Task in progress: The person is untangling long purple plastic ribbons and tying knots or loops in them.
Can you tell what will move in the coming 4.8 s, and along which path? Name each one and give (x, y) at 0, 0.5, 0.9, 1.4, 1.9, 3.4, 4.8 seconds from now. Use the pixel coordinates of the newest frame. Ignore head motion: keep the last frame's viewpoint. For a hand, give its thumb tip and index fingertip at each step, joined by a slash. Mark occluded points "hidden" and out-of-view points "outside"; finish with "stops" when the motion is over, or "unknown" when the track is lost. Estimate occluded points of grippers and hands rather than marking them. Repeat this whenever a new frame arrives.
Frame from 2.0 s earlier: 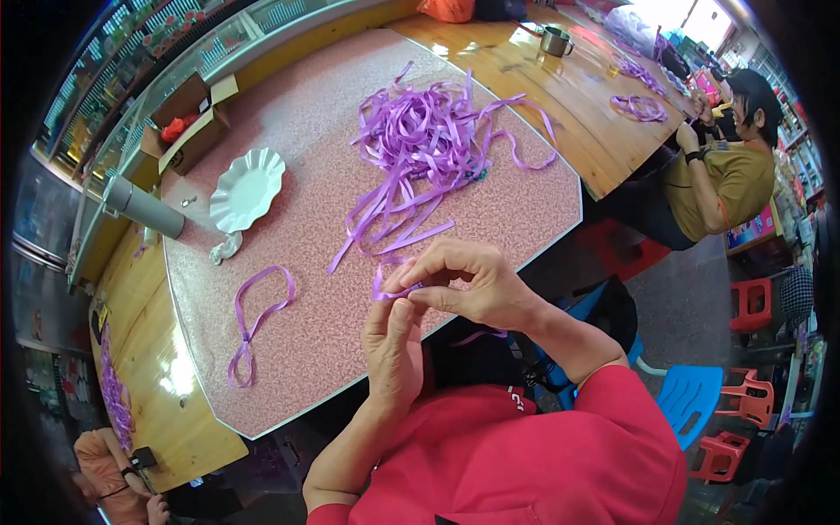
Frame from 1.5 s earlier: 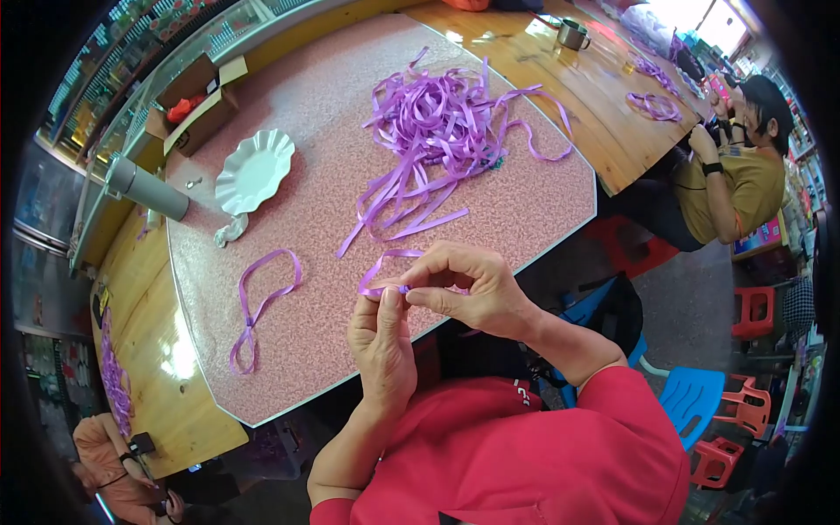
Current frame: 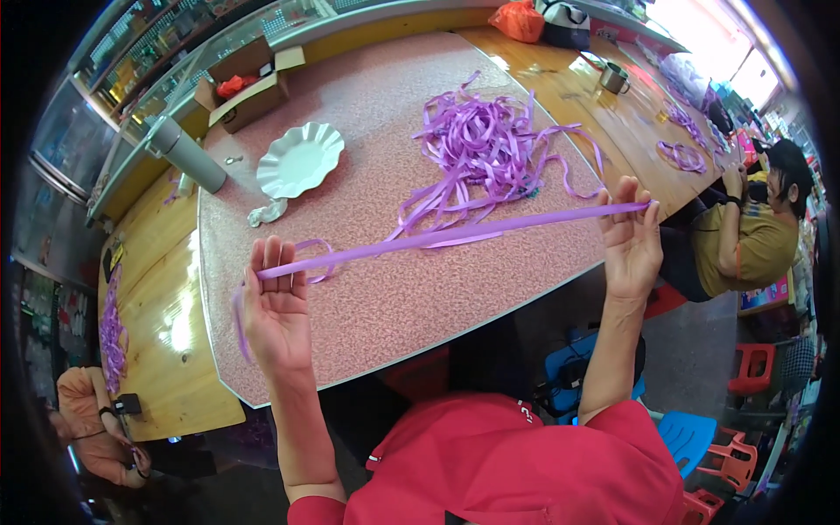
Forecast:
purple ribbon: (440, 236) (387, 229) (390, 267) (380, 286) (392, 301) (403, 298) (418, 276)
left hand: (242, 275)/(257, 242) (225, 270)/(234, 247) (326, 277)/(333, 251) (382, 297)/(381, 278) (364, 298)/(367, 287) (387, 305)/(391, 296) (396, 313)/(393, 306)
right hand: (659, 210)/(650, 197) (636, 183)/(630, 173) (475, 220)/(464, 209) (380, 299)/(369, 279) (393, 298)/(379, 274) (408, 304)/(396, 286) (413, 310)/(408, 298)

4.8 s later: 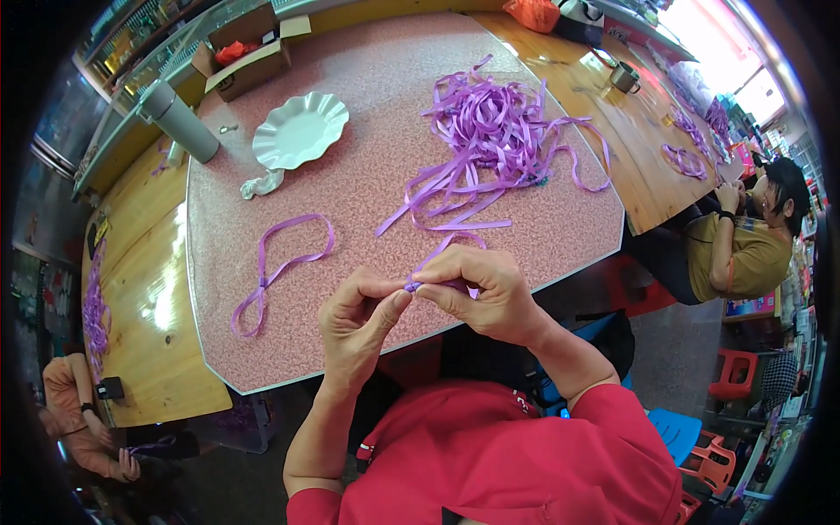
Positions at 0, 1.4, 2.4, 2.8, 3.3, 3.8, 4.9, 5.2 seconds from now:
purple ribbon: (430, 257) (426, 255) (436, 258) (439, 257) (377, 278) (281, 270) stops
purple ribbon: hidden hidden hidden hidden hidden (434, 208) (445, 258) (439, 259)
left hand: (405, 296)/(403, 288) (396, 305)/(390, 296) (403, 310)/(410, 301) (406, 310)/(408, 298) (316, 273)/(309, 274) (354, 263)/(349, 247) (429, 275)/(432, 260) (384, 279)/(389, 277)
right hand: (425, 294)/(420, 280) (413, 314)/(401, 296) (421, 311)/(415, 301) (420, 314)/(414, 292) (429, 267)/(424, 249) (432, 190)/(437, 182) (467, 263)/(468, 251) (487, 253)/(491, 242)

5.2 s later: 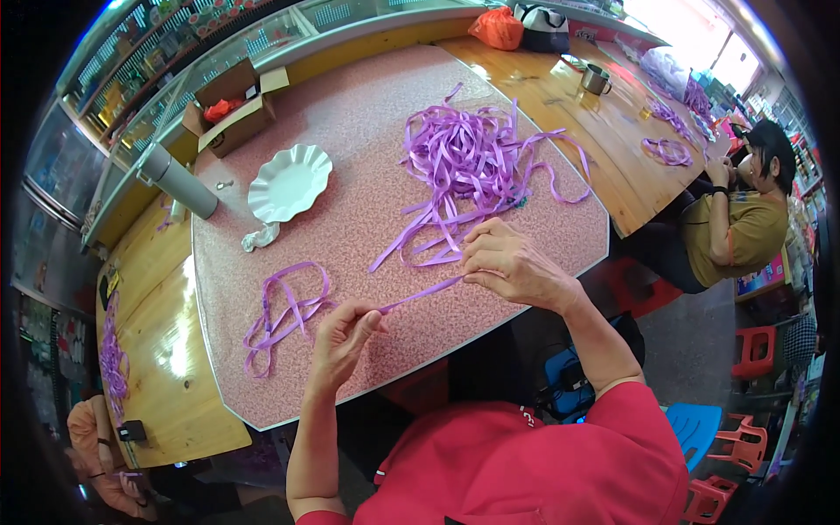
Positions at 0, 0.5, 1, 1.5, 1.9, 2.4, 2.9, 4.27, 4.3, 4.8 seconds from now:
purple ribbon: (427, 291) (398, 298) (369, 268) (365, 264) (387, 253) (393, 262) (389, 294) (368, 320) (367, 319) (386, 299)
left hand: (378, 316)/(383, 313) (374, 309)/(378, 311) (346, 273)/(347, 278) (345, 255)/(347, 265) (303, 207)/(285, 197) (365, 275)/(366, 258) (372, 305)/(372, 291) (350, 348)/(351, 344) (350, 344)/(349, 340) (387, 325)/(387, 316)
right hand: (471, 281)/(473, 270) (398, 298)/(386, 269) (361, 280)/(352, 266) (369, 264)/(367, 257) (373, 246)/(374, 240) (371, 266)/(373, 263) (382, 302)/(385, 291) (384, 316)/(383, 307) (383, 315)/(382, 307) (388, 301)/(390, 315)

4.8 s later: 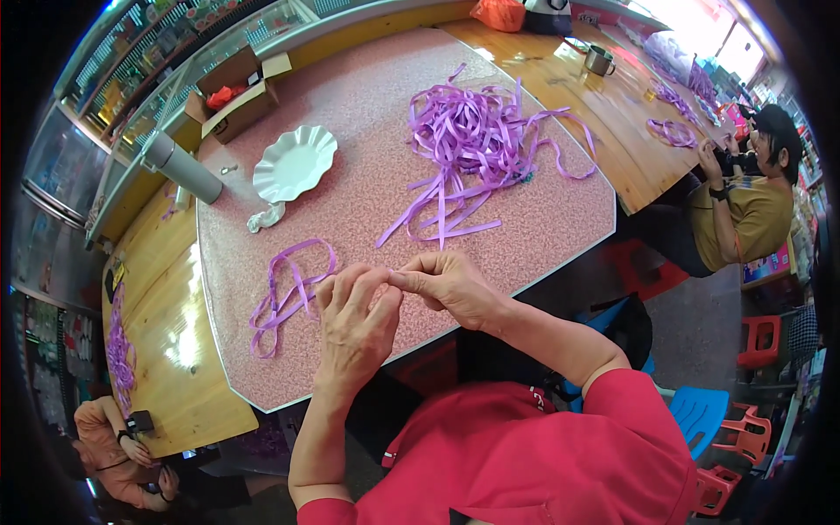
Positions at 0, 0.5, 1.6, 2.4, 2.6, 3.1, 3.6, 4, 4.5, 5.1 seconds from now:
left hand: (394, 300)/(394, 290) (376, 280)/(382, 276) (391, 278)/(392, 277) (385, 283)/(391, 268) (386, 285)/(395, 273) (388, 280)/(379, 273) (383, 280)/(376, 280) (382, 283)/(373, 275) (383, 281)/(379, 277) (400, 284)/(397, 282)
right hand: (395, 275)/(397, 290) (399, 290)/(395, 279) (400, 276)/(400, 267) (403, 262)/(403, 277) (403, 260)/(403, 272) (397, 269)/(393, 273) (394, 283)/(391, 275) (390, 273)/(390, 279) (398, 280)/(395, 270) (412, 283)/(410, 276)

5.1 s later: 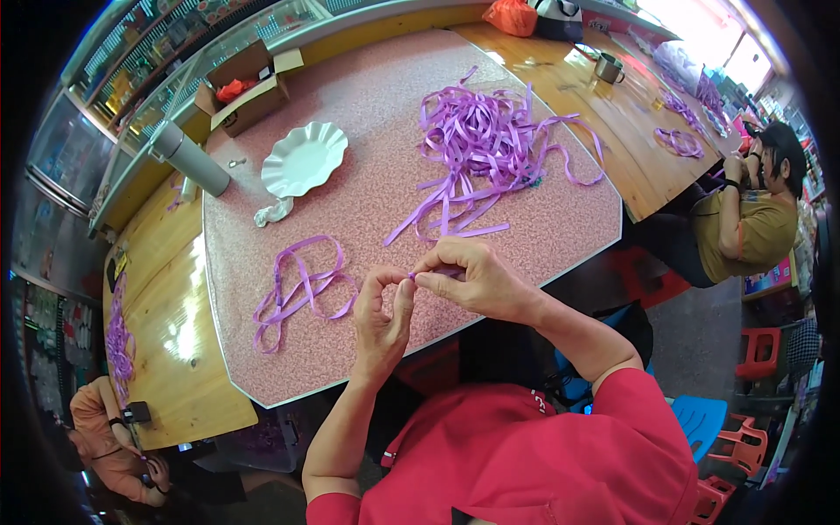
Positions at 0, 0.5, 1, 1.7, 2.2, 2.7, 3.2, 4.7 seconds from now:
purple ribbon: (417, 274) (422, 280) (425, 288) (423, 320) (509, 281) (456, 246) (457, 270) (497, 254)
left hand: (410, 283)/(406, 280) (409, 287)/(408, 285) (425, 299)/(420, 283) (422, 330)/(421, 323) (458, 278)/(469, 266) (355, 292)/(355, 284) (350, 316)/(357, 314) (386, 311)/(380, 294)
right hand: (422, 282)/(420, 274) (426, 286)/(421, 275) (431, 295)/(435, 285) (434, 324)/(441, 317) (583, 306)/(574, 308) (613, 161)/(600, 173) (522, 187)/(523, 169) (404, 306)/(398, 295)

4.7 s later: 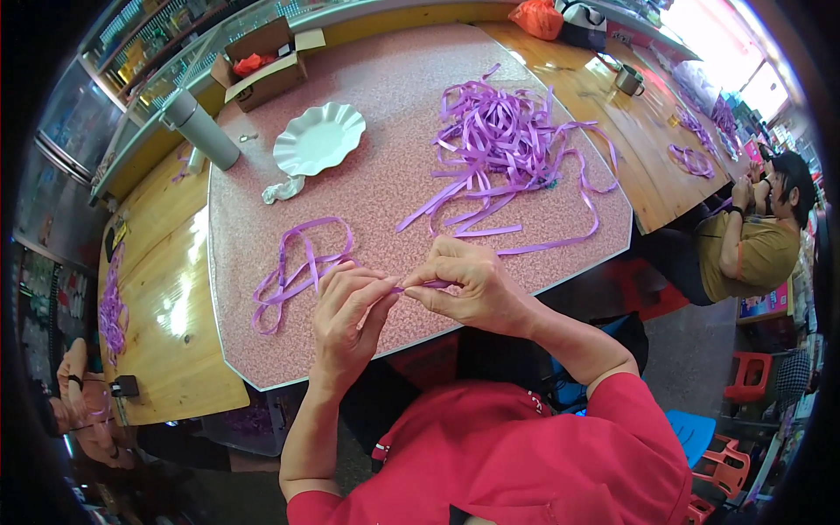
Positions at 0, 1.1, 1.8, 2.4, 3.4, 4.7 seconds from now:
purple ribbon: (512, 251) (512, 261) stops
left hand: (395, 300)/(391, 281) (375, 291)/(374, 287) (393, 290)/(388, 285) (385, 283)/(388, 273) (393, 278)/(390, 268) (391, 284)/(388, 278)
right hand: (414, 296)/(410, 284) (403, 292)/(406, 289) (400, 274)/(395, 277) (408, 290)/(402, 275) (409, 268)/(408, 281) (403, 281)/(398, 277)

